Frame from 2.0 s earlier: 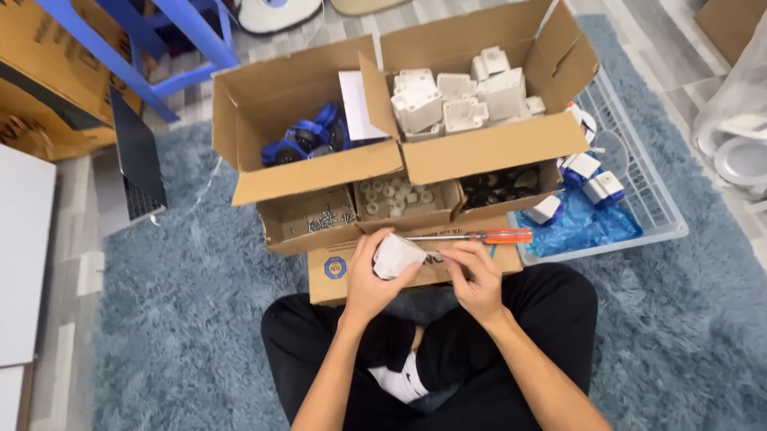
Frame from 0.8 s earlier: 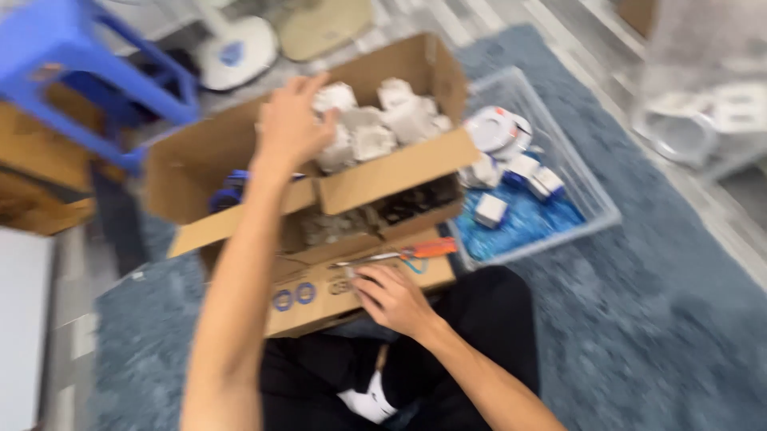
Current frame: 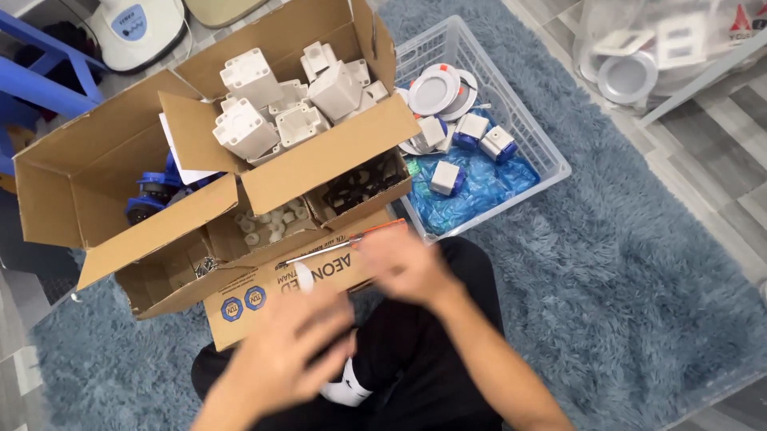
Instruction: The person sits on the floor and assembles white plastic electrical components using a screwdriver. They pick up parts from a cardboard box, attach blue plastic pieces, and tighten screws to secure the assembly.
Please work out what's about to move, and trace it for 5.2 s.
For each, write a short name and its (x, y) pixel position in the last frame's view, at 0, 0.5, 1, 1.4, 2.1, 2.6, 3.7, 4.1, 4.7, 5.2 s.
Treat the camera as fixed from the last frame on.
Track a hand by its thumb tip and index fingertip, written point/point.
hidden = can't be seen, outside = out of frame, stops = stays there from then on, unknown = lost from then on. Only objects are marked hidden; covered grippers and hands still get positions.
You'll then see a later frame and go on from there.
white and blue socket assembly: (446, 178) (438, 169) (447, 170) (343, 288) (266, 301) (266, 297) stops
small white plastic gland cap: hidden hidden hidden hidden (256, 302) (255, 298) (243, 299) (223, 288) (186, 269) (198, 259)
left hand: (352, 343)/(350, 315) (388, 429)/(398, 415) (348, 423)/(347, 407) (281, 391)/(279, 373) (256, 316)/(250, 294) (259, 303)/(252, 292) (257, 302)/(251, 285) (250, 305)/(252, 290) (181, 273)/(193, 260) (208, 259)/(204, 262)
right hand: (369, 265)/(363, 258) (423, 175)/(438, 147) (441, 177)/(447, 155) (335, 313)/(338, 267) (279, 313)/(261, 284) stops

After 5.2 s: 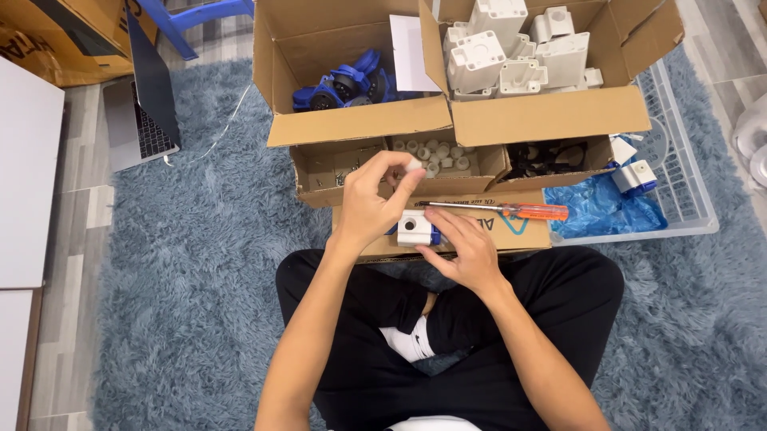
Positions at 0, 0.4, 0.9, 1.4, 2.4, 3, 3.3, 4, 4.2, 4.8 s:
orange-handled screwdriver: (500, 208) (500, 208) (500, 208) (499, 211) (516, 247) stops
left hand: (424, 171)/(417, 171) (431, 174)/(420, 177) (427, 202)/(429, 195) (435, 247)/(430, 215) (427, 241)/(418, 212) stops
right hand: (417, 244)/(424, 211) (418, 245)/(424, 211) (419, 246)/(428, 208) (519, 223)/(532, 202) (565, 250)/(559, 243) (553, 243)/(548, 245) (549, 251)/(546, 243) (550, 241)/(538, 247) (549, 253)/(547, 244) (548, 250)/(544, 244)

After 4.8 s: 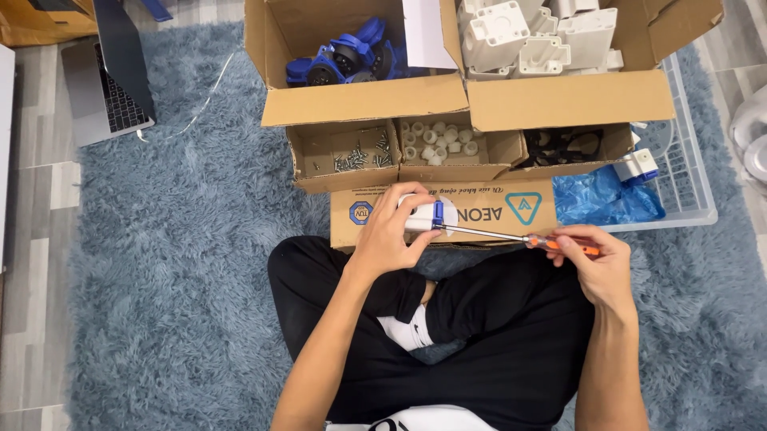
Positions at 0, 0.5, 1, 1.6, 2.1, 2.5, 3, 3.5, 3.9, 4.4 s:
orange-handled screwdriver: (525, 239) (525, 240) (525, 240) (526, 241) (526, 239) (528, 240) (528, 242) (528, 241) (535, 241) (544, 237)
left hand: (439, 231)/(431, 199) (439, 230)/(432, 199) (438, 230)/(431, 199) (439, 230)/(432, 199) (440, 229)/(432, 198) (440, 229)/(432, 197) (430, 229)/(429, 197) (431, 228)/(427, 199) (437, 224)/(429, 198) (388, 170)/(393, 172)
right hand: (560, 238)/(556, 232) (564, 233)/(552, 238) (568, 231)/(551, 234) (570, 231)/(551, 234) (559, 255)/(562, 234) (562, 253)/(564, 240) (562, 243)/(559, 236) (563, 241)/(556, 236) (573, 255)/(572, 243) (584, 256)/(584, 239)

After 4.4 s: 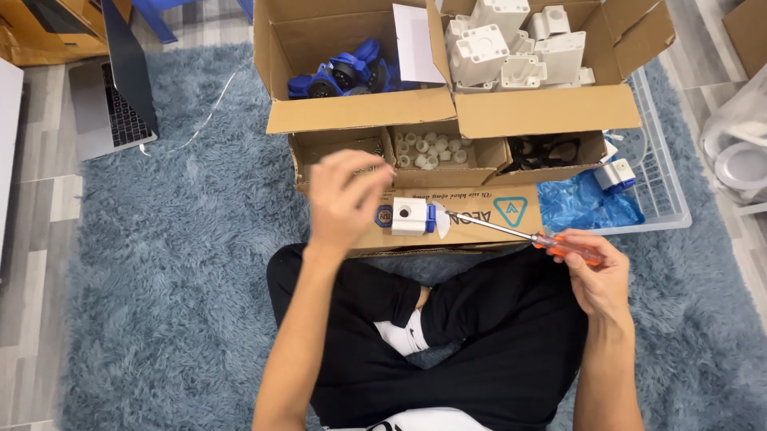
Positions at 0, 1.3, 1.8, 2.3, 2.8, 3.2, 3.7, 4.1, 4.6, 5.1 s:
orange-handled screwdriver: (530, 237) (527, 238) (521, 239) (521, 239) (516, 239) stops
left hand: (383, 174)/(388, 175) (437, 239)/(426, 222) (435, 242)/(433, 210) stops
right hand: (568, 255)/(568, 240) (581, 242)/(577, 238) (568, 241)/(565, 236) (568, 237)/(562, 235) (556, 249)/(555, 235) (561, 243)/(547, 231) (549, 255)/(550, 241) (552, 238)/(544, 241) (553, 232)/(539, 234) (550, 246)/(544, 228)

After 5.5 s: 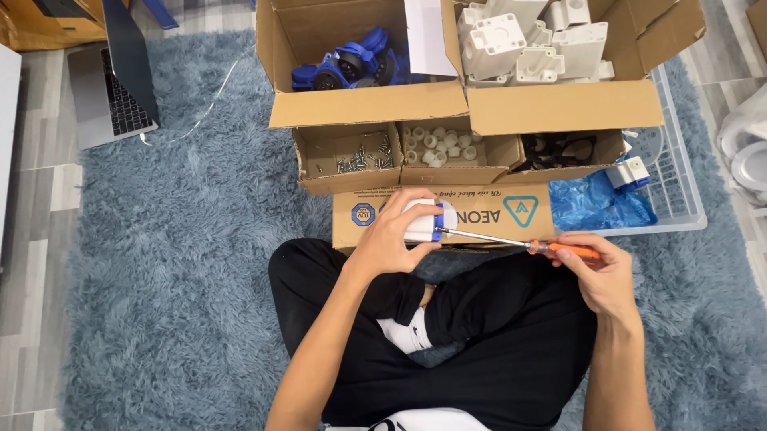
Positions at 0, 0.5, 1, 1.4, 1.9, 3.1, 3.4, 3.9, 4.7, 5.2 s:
orange-handled screwdriver: (525, 244) (525, 245) (525, 246) (526, 246) (526, 248) (528, 244) (526, 249) (531, 248) (539, 243) (543, 236)
left hand: (438, 245)/(441, 212) (438, 245)/(440, 212) (439, 245)/(440, 213) (439, 244)/(441, 212) (439, 244)/(440, 212) (433, 233)/(438, 214) (436, 233)/(438, 214) (442, 222)/(445, 221) (363, 150)/(358, 158) (444, 233)/(427, 191)
right hand: (560, 252)/(561, 240) (563, 240)/(555, 243) (568, 245)/(554, 235) (563, 259)/(567, 243) (561, 251)/(559, 241) (560, 263)/(563, 245) (564, 256)/(554, 246) (571, 261)/(563, 246) (574, 263)/(572, 242) (597, 248)/(589, 235)

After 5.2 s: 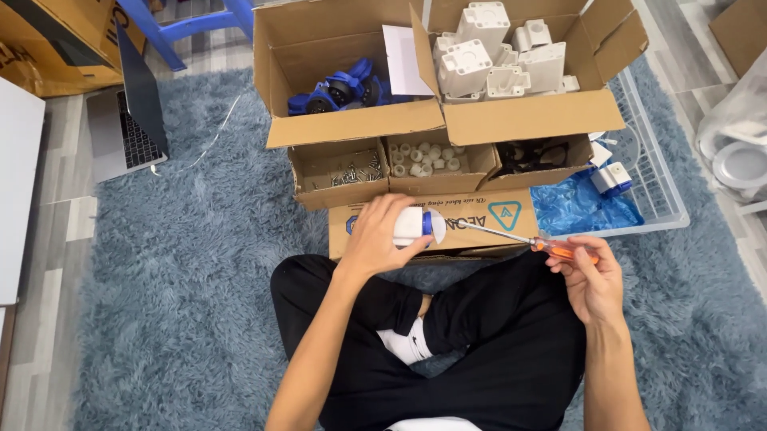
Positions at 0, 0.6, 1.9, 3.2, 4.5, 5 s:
orange-handled screwdriver: (530, 242) (522, 244) (517, 248) stops
left hand: (431, 241)/(414, 203) (432, 240)/(420, 223) (432, 241)/(434, 228) stops
right hand: (581, 250)/(573, 238) (575, 250)/(568, 244) (556, 251)/(548, 244) (550, 261)/(552, 239) stops

